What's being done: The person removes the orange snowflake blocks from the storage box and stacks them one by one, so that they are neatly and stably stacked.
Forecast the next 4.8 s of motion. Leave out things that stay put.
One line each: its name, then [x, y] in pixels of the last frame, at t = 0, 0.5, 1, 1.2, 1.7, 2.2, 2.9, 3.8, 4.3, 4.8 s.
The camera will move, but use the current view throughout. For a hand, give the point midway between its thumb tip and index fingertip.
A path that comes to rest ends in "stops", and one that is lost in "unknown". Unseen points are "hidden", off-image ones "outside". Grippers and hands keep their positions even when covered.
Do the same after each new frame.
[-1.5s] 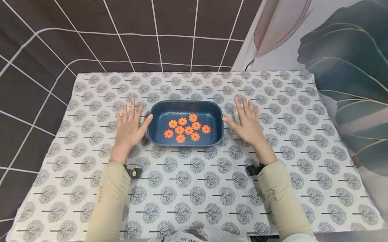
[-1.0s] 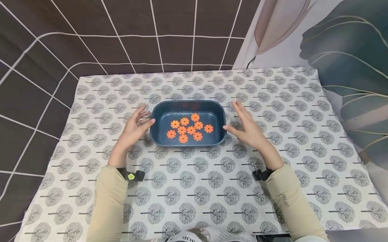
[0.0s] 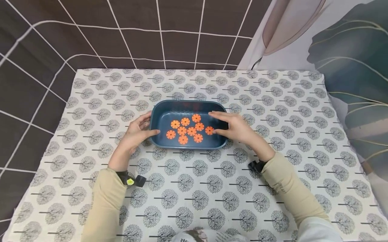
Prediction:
orange snowflake block: [210, 130] [210, 130] [210, 130] [210, 130] [209, 132] [208, 132] [208, 133] [212, 126] [228, 125] [239, 130]
right hand: [214, 123] [210, 125] [209, 132] [209, 132] [211, 134] [210, 135] [211, 135] [212, 127] [229, 128] [241, 133]

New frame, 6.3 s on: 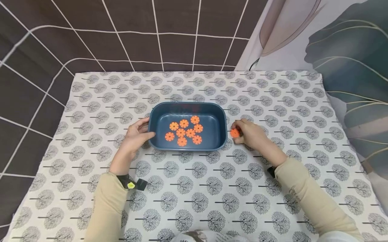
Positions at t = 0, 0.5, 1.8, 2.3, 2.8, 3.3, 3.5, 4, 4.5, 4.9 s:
orange snowflake block: [197, 140] [197, 140] [197, 140] [197, 140] [197, 140] [196, 140] [196, 139] [193, 137] [200, 132] [218, 128]
right hand: [236, 135] [236, 131] [201, 136] [197, 140] [198, 141] [197, 141] [198, 140] [195, 138] [202, 133] [222, 129]

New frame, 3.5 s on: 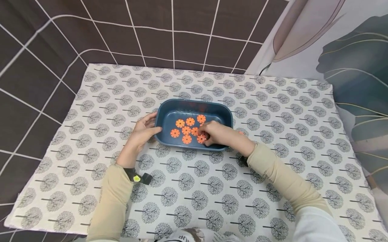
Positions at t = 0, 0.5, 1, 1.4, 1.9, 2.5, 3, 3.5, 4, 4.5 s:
orange snowflake block: [201, 138] [198, 135] [206, 131] [225, 129] [239, 129] [242, 134] [241, 135] stops
right hand: [203, 139] [201, 137] [209, 132] [228, 130] [243, 131] [246, 134] [243, 136] stops

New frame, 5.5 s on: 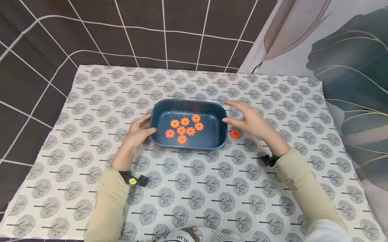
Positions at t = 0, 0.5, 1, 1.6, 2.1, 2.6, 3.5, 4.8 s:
right hand: [227, 112] [205, 118] [197, 123] [197, 130] [197, 130] [198, 131] [197, 132] [196, 127]

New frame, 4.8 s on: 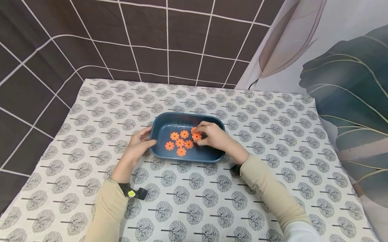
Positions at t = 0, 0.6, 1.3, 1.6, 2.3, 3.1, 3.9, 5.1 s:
orange snowflake block: [197, 136] [208, 138] [230, 140] [233, 140] [234, 144] stops
right hand: [195, 138] [208, 140] [229, 142] [233, 143] [235, 147] stops

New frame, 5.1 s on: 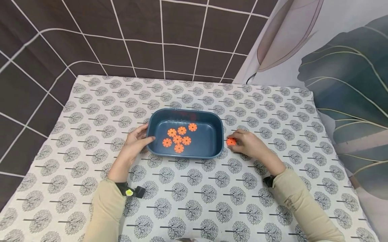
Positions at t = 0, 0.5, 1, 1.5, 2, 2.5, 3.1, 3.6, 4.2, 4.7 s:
right hand: [232, 143] [231, 143] [231, 139] [233, 129] [225, 120] [211, 117] [195, 122] [191, 127] [190, 129] [189, 130]

